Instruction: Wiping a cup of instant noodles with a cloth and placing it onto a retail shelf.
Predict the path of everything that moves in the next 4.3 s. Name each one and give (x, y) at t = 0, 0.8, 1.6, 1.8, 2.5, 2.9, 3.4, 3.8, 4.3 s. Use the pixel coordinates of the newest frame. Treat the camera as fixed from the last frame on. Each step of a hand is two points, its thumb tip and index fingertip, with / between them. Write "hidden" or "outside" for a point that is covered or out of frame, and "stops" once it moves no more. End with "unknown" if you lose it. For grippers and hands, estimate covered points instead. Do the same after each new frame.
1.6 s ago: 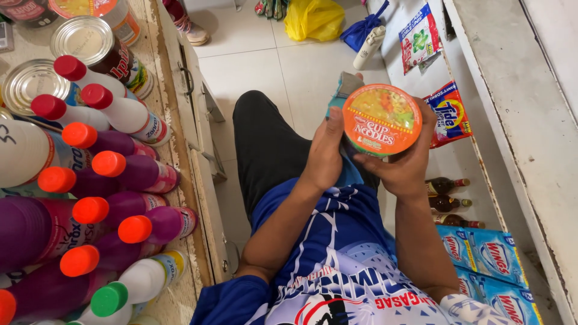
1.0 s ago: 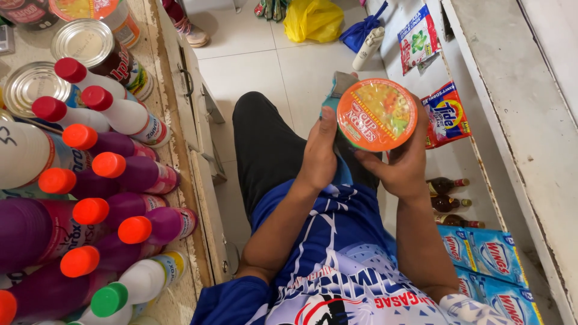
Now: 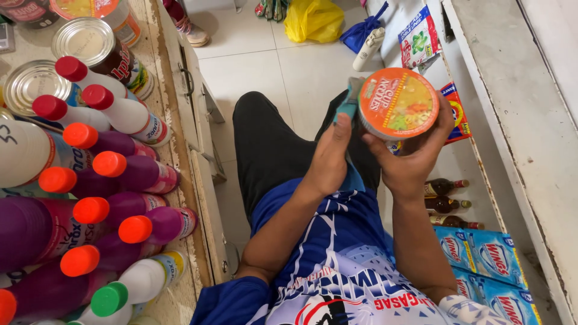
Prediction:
orange-lidded Cup Noodles cup: (397, 107) (382, 108) (388, 108) (381, 120) (383, 119) (386, 118) stops
blue, teal and gray striped cloth: (348, 107) (336, 99) (339, 107) (337, 100) (337, 102) (340, 104) stops
left hand: (346, 120)/(366, 100) (330, 111)/(359, 97) (338, 116)/(362, 93) (331, 111)/(368, 101) (330, 111)/(365, 99) (336, 112)/(372, 108) (335, 112)/(371, 112) (334, 116)/(365, 101) (337, 117)/(366, 101)
right hand: (355, 136)/(435, 95) (357, 147)/(411, 89) (359, 154)/(432, 102) (365, 161)/(407, 102) (368, 157)/(424, 96) (367, 155)/(423, 94) (362, 153)/(421, 93) stops

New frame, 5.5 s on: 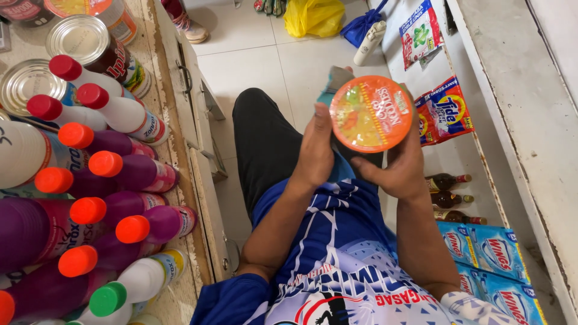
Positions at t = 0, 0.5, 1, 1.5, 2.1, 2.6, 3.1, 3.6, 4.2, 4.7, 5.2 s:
orange-lidded Cup Noodles cup: (371, 115) (393, 102) (402, 97) (390, 103) (386, 117) (387, 110) (402, 101) (386, 105) (387, 109) (376, 105) (387, 102)
blue, teal and gray striped cloth: (329, 93) (344, 105) (352, 105) (342, 101) (340, 101) (339, 101) (350, 107) (340, 101) (340, 101) (328, 96) (342, 101)
left hand: (321, 101)/(364, 95) (345, 114)/(365, 86) (354, 116)/(369, 87) (339, 112)/(366, 91) (331, 110)/(370, 120) (332, 104)/(371, 102) (351, 116)/(371, 90) (340, 110)/(366, 89) (339, 115)/(367, 93) (330, 101)/(361, 82) (345, 110)/(368, 84)
right hand: (346, 162)/(402, 90) (358, 142)/(427, 91) (362, 127)/(445, 91) (359, 139)/(435, 92) (363, 163)/(405, 102) (362, 154)/(413, 90) (364, 137)/(427, 88) (363, 144)/(419, 90) (365, 145)/(430, 87) (363, 149)/(419, 88) (371, 142)/(410, 94)

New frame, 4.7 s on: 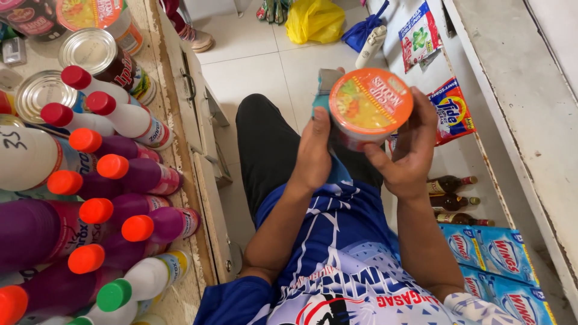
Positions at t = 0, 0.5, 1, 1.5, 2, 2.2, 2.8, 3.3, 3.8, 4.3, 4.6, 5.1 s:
orange-lidded Cup Noodles cup: (370, 107) (383, 104) (371, 110) (386, 107) (384, 109) (387, 110) (384, 111) (376, 114) (371, 116) (405, 109) (385, 114) (402, 106)
blue, teal and gray striped cloth: (322, 99) (337, 104) (326, 97) (337, 105) (337, 108) (340, 110) (341, 108) (360, 103) (357, 118) (320, 131) (347, 141) (350, 138)
left hand: (324, 104)/(355, 86) (339, 112)/(362, 87) (322, 102)/(357, 86) (334, 111)/(365, 91) (344, 114)/(346, 79) (352, 117)/(343, 78) (345, 112)/(343, 76) (360, 120)/(359, 83) (367, 130)/(367, 89) (300, 97)/(327, 129) (333, 110)/(367, 104) (333, 107)/(359, 99)
right hand: (359, 150)/(413, 90) (368, 143)/(406, 95) (371, 146)/(399, 93) (360, 141)/(419, 85) (351, 143)/(421, 85) (352, 140)/(423, 85) (355, 136)/(423, 84) (346, 134)/(399, 86) (346, 135)/(376, 89) (378, 142)/(430, 101) (346, 146)/(414, 98) (371, 139)/(420, 110)

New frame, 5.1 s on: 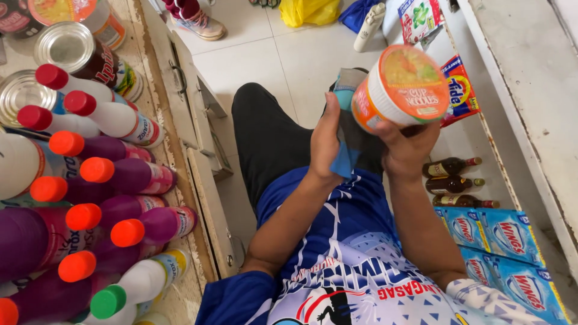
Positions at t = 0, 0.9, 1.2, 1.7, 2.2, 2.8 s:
orange-lidded Cup Noodles cup: (401, 91) (403, 20) outside outside outside outside
blue, teal and gray striped cloth: (347, 126) (236, 156) (217, 172) (203, 203) (205, 187) (208, 186)
left hand: (328, 95)/(355, 86) (195, 153)/(222, 126) (175, 174)/(199, 148) (164, 208)/(187, 188) (165, 193)/(185, 179) (166, 194)/(184, 181)
right hand: (370, 127)/(420, 94) (450, 21)/outside (395, 13)/outside outside outside outside

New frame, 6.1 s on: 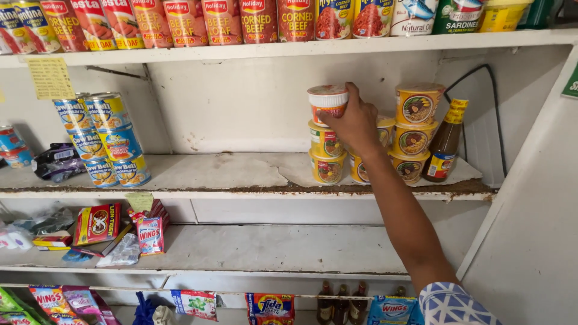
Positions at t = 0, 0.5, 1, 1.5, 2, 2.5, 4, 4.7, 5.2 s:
orange-lidded Cup Noodles cup: (328, 103) (313, 109) (313, 109) hidden hidden hidden hidden hidden hidden
orange-lidded Cup Noodles cup: hidden hidden hidden (45, 180) (45, 180) (45, 180) (285, 192) outside outside
blue, teal and gray striped cloth: hidden hidden (200, 314) (197, 232) (238, 216) (231, 196) (281, 167) (384, 260) (393, 264)
right hand: (319, 115)/(346, 86) (295, 135)/(332, 100) (219, 219)/(238, 165) (178, 248)/(176, 188) (160, 199)/(159, 153) (198, 149)/(196, 115) (289, 213)/(348, 160) (384, 255)/(476, 269) (398, 303)/(454, 273)

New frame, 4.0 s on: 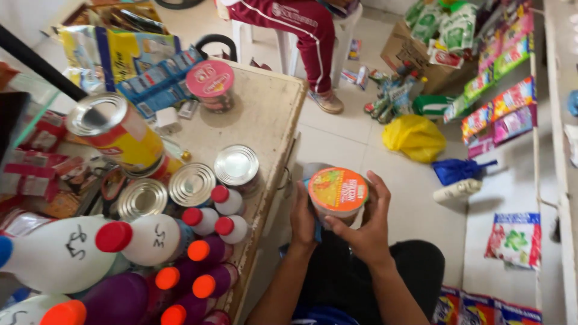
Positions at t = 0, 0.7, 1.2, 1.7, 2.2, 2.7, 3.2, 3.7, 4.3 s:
orange-lidded Cup Noodles cup: (338, 194) (482, 307) (483, 322) outside outside outside outside outside outside
blue, teal and gray striped cloth: (312, 185) (412, 261) (420, 264) (434, 296) outside outside (452, 322) outside outside
left hand: (305, 180)/(316, 177) (409, 264)/(433, 267) (415, 271)/(440, 273) (428, 303)/(456, 314) outside outside outside outside outside
right hand: (323, 224)/(372, 176) (410, 259)/(495, 267) (427, 305)/(477, 275) outside outside outside outside outside outside

